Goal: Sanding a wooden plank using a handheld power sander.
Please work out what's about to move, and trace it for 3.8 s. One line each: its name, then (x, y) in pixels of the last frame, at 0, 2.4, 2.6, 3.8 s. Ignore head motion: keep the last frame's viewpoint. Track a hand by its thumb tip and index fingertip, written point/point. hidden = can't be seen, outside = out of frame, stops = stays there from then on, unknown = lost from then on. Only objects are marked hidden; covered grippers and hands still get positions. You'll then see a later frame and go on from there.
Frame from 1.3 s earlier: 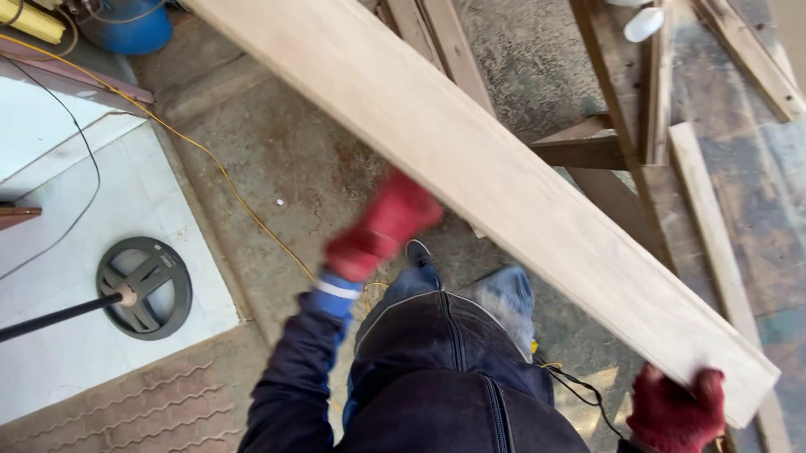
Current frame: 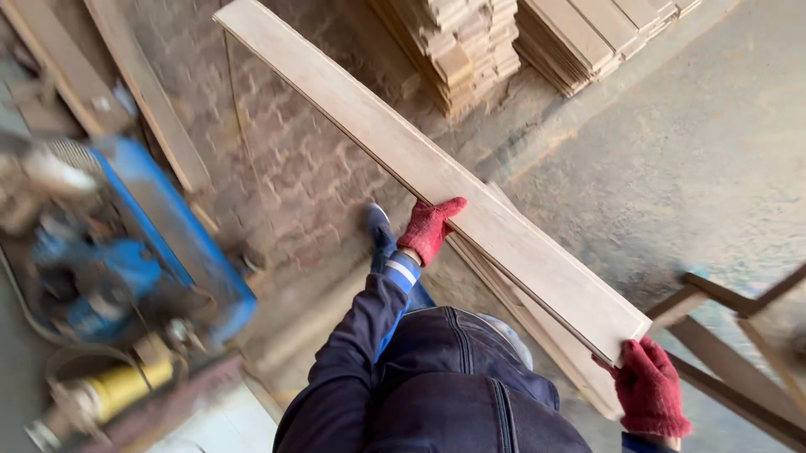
left hand: (456, 205)/(449, 199) (442, 84)/(441, 81) (464, 144)/(465, 148) outside
right hand: (636, 346)/(631, 336) (207, 219)/(206, 217) (212, 245)/(197, 244) unknown

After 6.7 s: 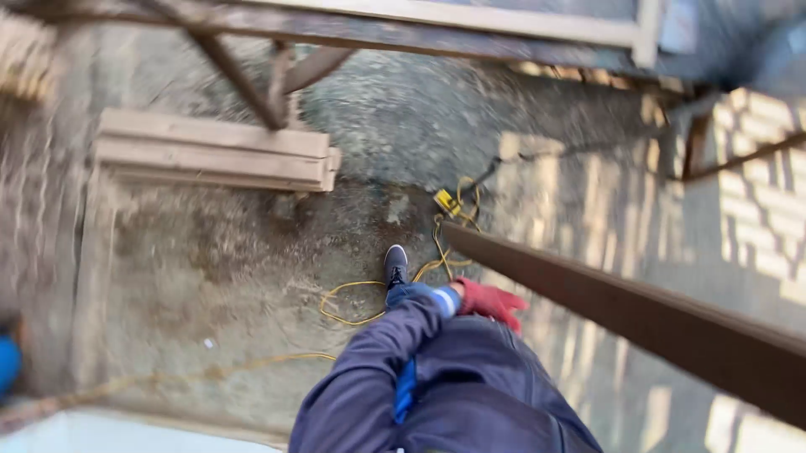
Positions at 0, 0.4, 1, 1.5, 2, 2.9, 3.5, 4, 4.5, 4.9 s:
long grooved wooden plank: hidden (541, 233) (393, 3) outside outside outside outside outside outside outside
teal handheld power sander: hidden hidden hidden hidden hidden hidden outside (797, 19) outside outside
left hand: (515, 327)/(522, 306) (505, 237)/(510, 208) (358, 10)/(361, 28) (340, 11)/(342, 10) (321, 9)/(328, 23) (140, 1)/(139, 3) outside outside outside outside

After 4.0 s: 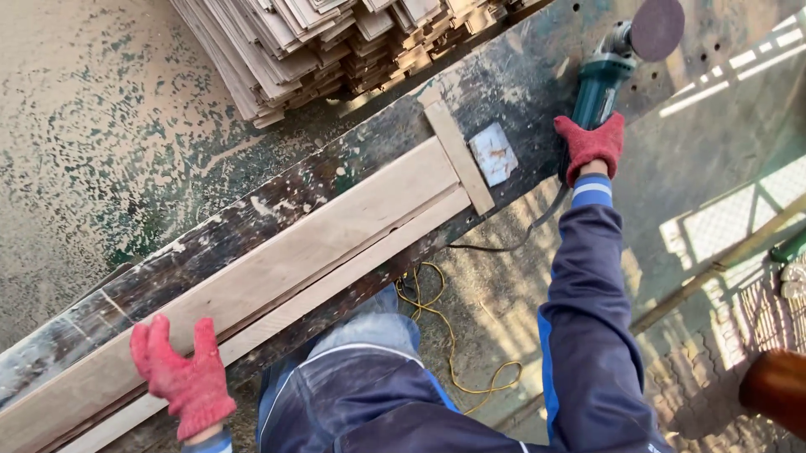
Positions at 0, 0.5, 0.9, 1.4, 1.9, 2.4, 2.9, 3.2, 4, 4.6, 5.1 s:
long grooved wooden plank: (214, 306) (58, 450) stops
teal handheld power sander: (601, 91) (574, 162) outside outside outside outside outside outside outside outside outside
left hand: (204, 326)/(160, 321) (296, 329)/(285, 305) outside/(352, 358) outside outside outside outside outside/(146, 427) outside/(173, 399) outside/(149, 407) outside/(111, 423)
right hand: (562, 123)/(604, 120) (558, 177)/(573, 165) (367, 376)/(381, 356) outside outside outside outside outside outside outside outside

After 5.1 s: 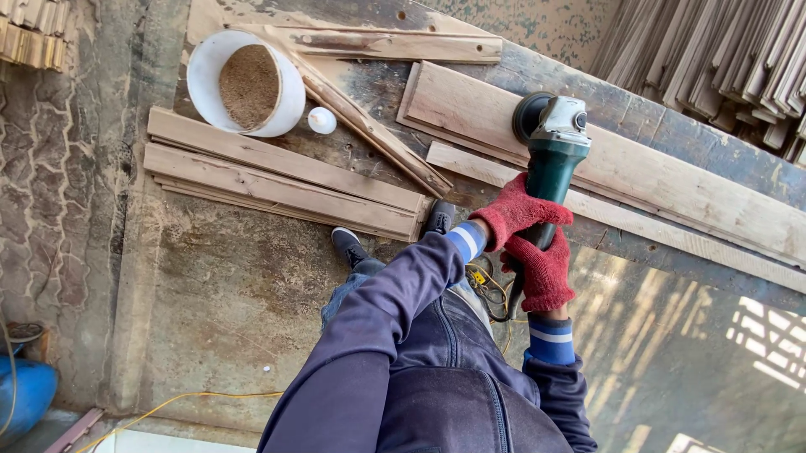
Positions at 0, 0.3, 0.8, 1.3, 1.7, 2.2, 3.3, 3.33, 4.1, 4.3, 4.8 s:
teal handheld power sander: (550, 170) (521, 153) (467, 130) (513, 142) (609, 189) (553, 168) (571, 204) (571, 205) (518, 180) (564, 188) (507, 145)
left hand: (574, 221)/(551, 190) (547, 200)/(525, 174) (506, 170)/(482, 147) (548, 186)/(522, 161) (623, 236)/(602, 204) (573, 213)/(551, 186) (578, 249)/(559, 217) (579, 252)/(561, 220) (542, 223)/(520, 194) (579, 236)/(559, 205) (536, 191)/(513, 167)
right hand: (509, 236)/(528, 233) (487, 224)/(507, 220) (446, 210)/(470, 199) (487, 218)/(509, 211) (558, 245)/(575, 249) (514, 237)/(535, 233) (520, 263)/(540, 263) (521, 265)/(541, 264) (487, 252)/(509, 243) (518, 250)/(538, 249) (476, 221)/(499, 214)

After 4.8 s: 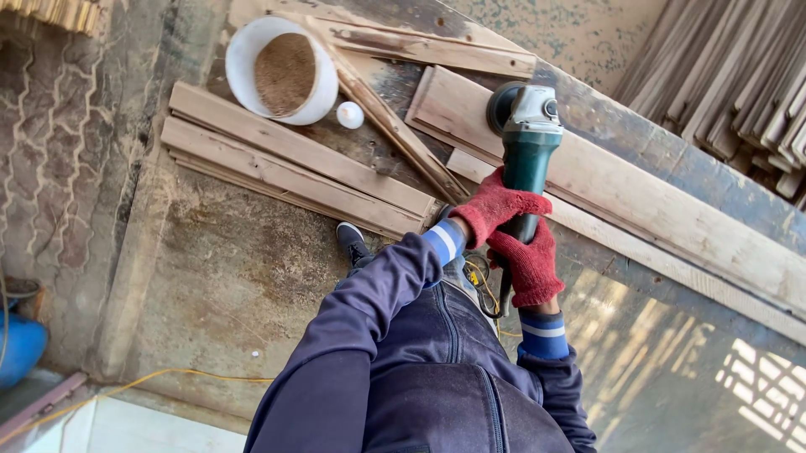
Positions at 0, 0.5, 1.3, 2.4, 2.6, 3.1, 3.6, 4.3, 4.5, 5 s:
teal handheld power sander: (528, 160) (474, 134) (465, 136) (525, 157) (464, 147) (508, 172) (459, 146) (463, 129) (515, 145) (623, 216)
left hand: (551, 208)/(531, 182) (513, 176)/(489, 154) (505, 175)/(481, 154) (551, 204)/(530, 179) (502, 190)/(478, 167) (532, 219)/(514, 190) (465, 151)/(473, 171) (508, 168)/(483, 149) (546, 188)/(526, 166) (625, 264)/(611, 232)
right hand: (489, 231)/(512, 227) (453, 217)/(478, 207) (449, 220)/(472, 208) (494, 235)/(516, 226) (446, 230)/(470, 215) (470, 247)/(492, 240) (444, 227)/(467, 214) (455, 217)/(476, 205) (486, 226)/(507, 218) (562, 268)/(578, 272)

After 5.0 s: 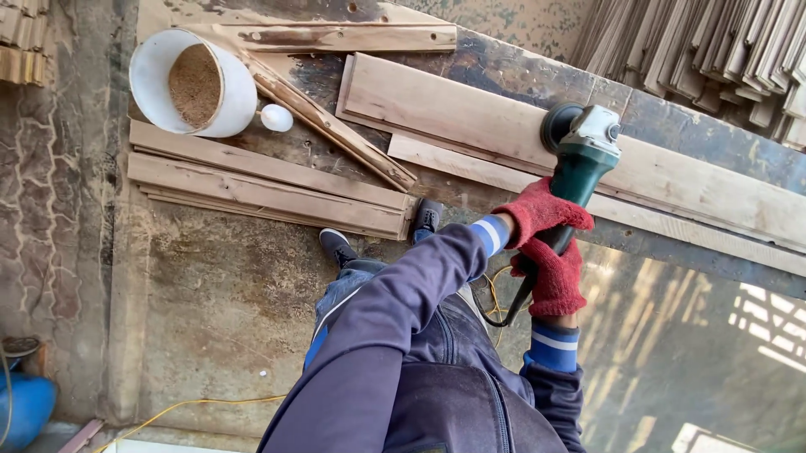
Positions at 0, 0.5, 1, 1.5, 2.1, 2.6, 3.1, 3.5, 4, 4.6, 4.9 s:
teal handheld power sander: (577, 176) (448, 145) (527, 173) (506, 178) (497, 176) (523, 170) (488, 155) (447, 144) (515, 162) (395, 116) (441, 119)
left hand: (587, 225)/(572, 195) (479, 173)/(460, 161) (548, 206)/(529, 182) (531, 209)/(514, 192) (518, 201)/(504, 185) (547, 202)/(530, 179) (512, 185)/(495, 165) (478, 167)/(461, 154) (536, 193)/(519, 173) (431, 131)/(415, 127) (477, 137)/(458, 127)
right hand: (523, 239)/(541, 240) (426, 229)/(452, 218) (482, 246)/(507, 244) (469, 252)/(494, 248) (461, 251)/(486, 246) (480, 242)/(504, 239) (455, 234)/(481, 227) (426, 228)/(452, 217) (473, 236)/(497, 233) (394, 209)/(421, 194) (429, 209)/(454, 196)

